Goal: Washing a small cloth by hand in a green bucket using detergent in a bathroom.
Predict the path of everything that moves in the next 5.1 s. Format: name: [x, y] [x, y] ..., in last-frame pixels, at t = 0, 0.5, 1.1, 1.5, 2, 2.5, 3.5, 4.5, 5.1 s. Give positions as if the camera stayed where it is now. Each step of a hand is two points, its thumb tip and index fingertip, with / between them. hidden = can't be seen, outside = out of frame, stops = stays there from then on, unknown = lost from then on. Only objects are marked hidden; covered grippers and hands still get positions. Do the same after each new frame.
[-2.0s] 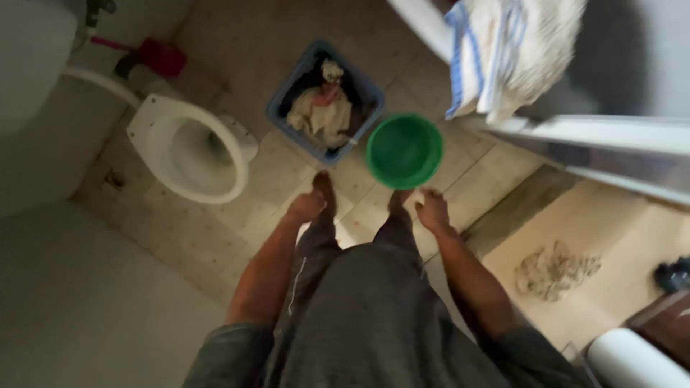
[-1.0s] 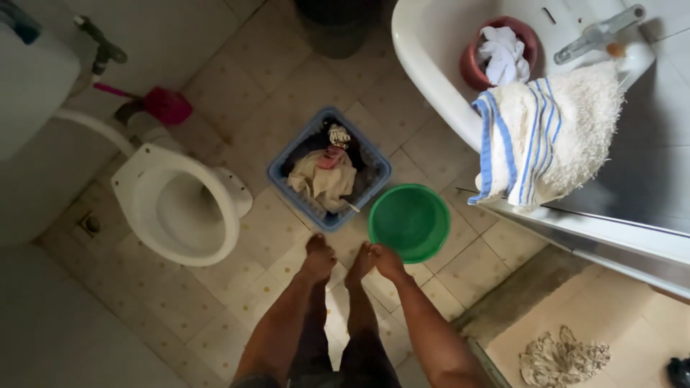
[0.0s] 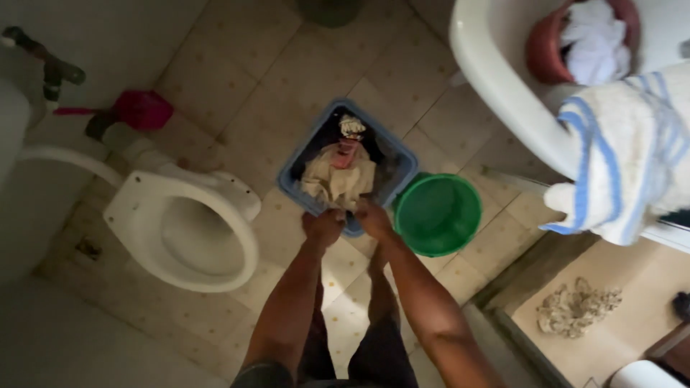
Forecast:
pink wrapped soap bar: [345, 154] [345, 154] [352, 152] [355, 175] [391, 261] [514, 289] [625, 206] stops
black detergent packet: [351, 127] [351, 127] [351, 127] [351, 127] [351, 127] [351, 127] [351, 127] [343, 131] [335, 162]
left hand: [345, 218]/[343, 216] [328, 212]/[329, 197] [324, 200]/[324, 192] [364, 188]/[353, 156] [393, 272]/[398, 246] [490, 300]/[533, 278] [372, 272]/[369, 255] [334, 192]/[333, 187] [334, 171]/[333, 163]
right hand: [355, 213]/[355, 206] [344, 178]/[351, 167] [346, 165]/[349, 165] [354, 206]/[360, 176] [400, 267]/[413, 255] [523, 303]/[528, 294] [522, 259]/[486, 262] [342, 146]/[339, 142] [345, 166]/[337, 150]

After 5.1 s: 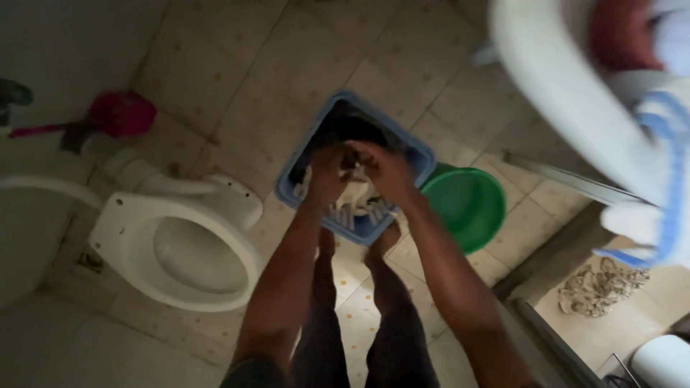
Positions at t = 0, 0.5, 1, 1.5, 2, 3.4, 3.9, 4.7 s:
black detergent packet: [355, 162] [454, 294] outside outside outside outside stops
white-framed door with blue glass: [571, 181] [571, 181] [571, 181] [571, 181] [571, 181] outside outside outside
left hand: [353, 170]/[351, 160] [406, 250]/[407, 236] [521, 348]/[530, 322] [689, 347]/[656, 295] outside/[660, 228] outside outside outside
right hand: [367, 167]/[356, 146] [504, 279]/[493, 275] [661, 385]/[632, 364] outside outside outside outside outside

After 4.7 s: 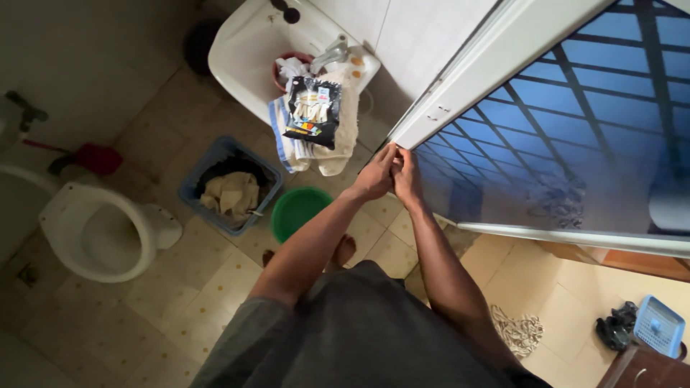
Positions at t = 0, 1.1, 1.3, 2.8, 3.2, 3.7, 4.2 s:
white-framed door with blue glass: [555, 135] [517, 167] [472, 201] stops
left hand: [393, 170]/[395, 141] [324, 232]/[327, 222] [303, 248]/[306, 232] [291, 276]/[290, 272] [305, 260]/[297, 256] [292, 251]/[278, 248] [287, 256]/[282, 261]
right hand: [392, 158]/[396, 145] [371, 198]/[378, 186] [336, 226]/[337, 218] [333, 258]/[333, 255] [328, 242]/[329, 235] [338, 237]/[341, 223] [342, 234]/[346, 228]

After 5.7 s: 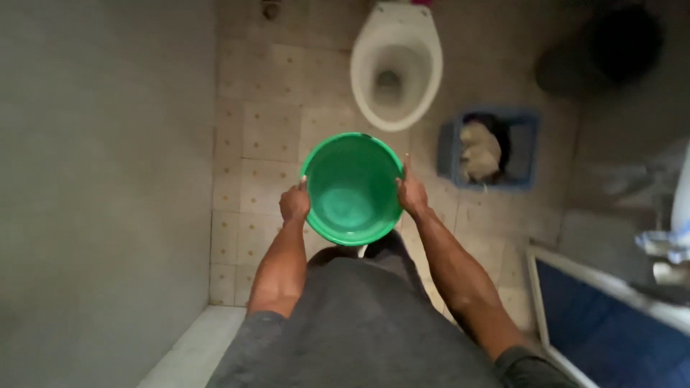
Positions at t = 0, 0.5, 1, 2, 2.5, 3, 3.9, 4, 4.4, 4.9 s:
green plastic bucket: [351, 189] [319, 113] [301, 71] [299, 71] [294, 69] [290, 63] [296, 75] [296, 77] [296, 81] [298, 94]
left hand: [303, 176]/[302, 192] [266, 113]/[271, 136] [258, 85]/[259, 92] [259, 89]/[261, 100] [251, 79]/[259, 99] [250, 78]/[259, 95] [256, 90]/[261, 102] [258, 95]/[262, 107] [252, 94]/[260, 107] [260, 114]/[260, 121]
right hand: [396, 177]/[410, 153] [365, 90]/[357, 69] [335, 37]/[328, 22] [328, 43]/[317, 31] [327, 46]/[319, 29] [323, 37]/[317, 23] [324, 51]/[314, 38] [323, 51]/[314, 39] [321, 55]/[313, 46] [312, 56]/[308, 53]

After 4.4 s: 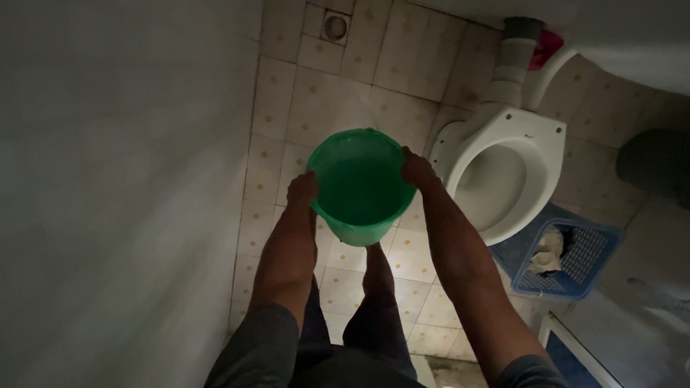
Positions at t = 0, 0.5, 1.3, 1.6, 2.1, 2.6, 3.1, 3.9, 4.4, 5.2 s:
green plastic bucket: [361, 185] [355, 191] [374, 185] [377, 180] [376, 181] [363, 199] [368, 220] [372, 317] [382, 311] [384, 303]
left hand: [312, 171]/[312, 180] [309, 182]/[307, 182] [327, 169]/[323, 167] [331, 161]/[324, 159] [327, 157]/[319, 162] [321, 160]/[315, 160] [340, 168]/[335, 154] [376, 267]/[380, 261] [384, 267]/[387, 263] [383, 259]/[386, 254]
right hand: [404, 167]/[404, 146] [395, 157]/[395, 143] [422, 182]/[427, 163] [422, 189]/[433, 165] [422, 172]/[428, 155] [405, 205]/[407, 200] [376, 248]/[395, 240] [347, 323]/[345, 323] [356, 314]/[357, 312] [362, 309]/[363, 307]

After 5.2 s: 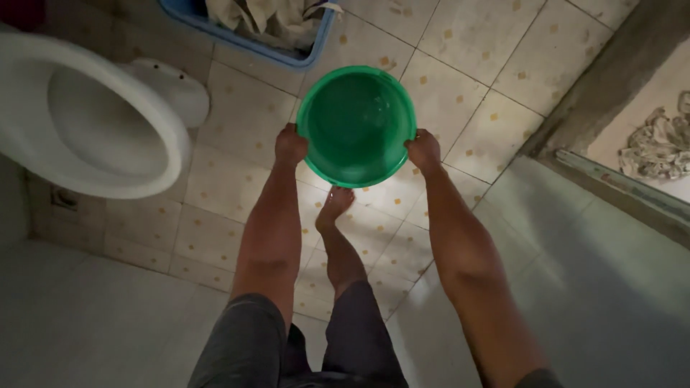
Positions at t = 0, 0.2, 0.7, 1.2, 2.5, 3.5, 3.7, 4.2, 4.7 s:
green plastic bucket: [356, 126] [353, 124] [326, 121] stops
black detergent packet: hidden hidden hidden hidden hidden [205, 189] [117, 238] [70, 292] [143, 371]
left hand: [300, 136]/[298, 128] [303, 138]/[297, 127] [305, 142]/[301, 129] [327, 135]/[324, 117] unknown
right hand: [407, 143]/[413, 134] [406, 143]/[410, 133] [390, 145]/[390, 143] [375, 132]/[372, 122] unknown

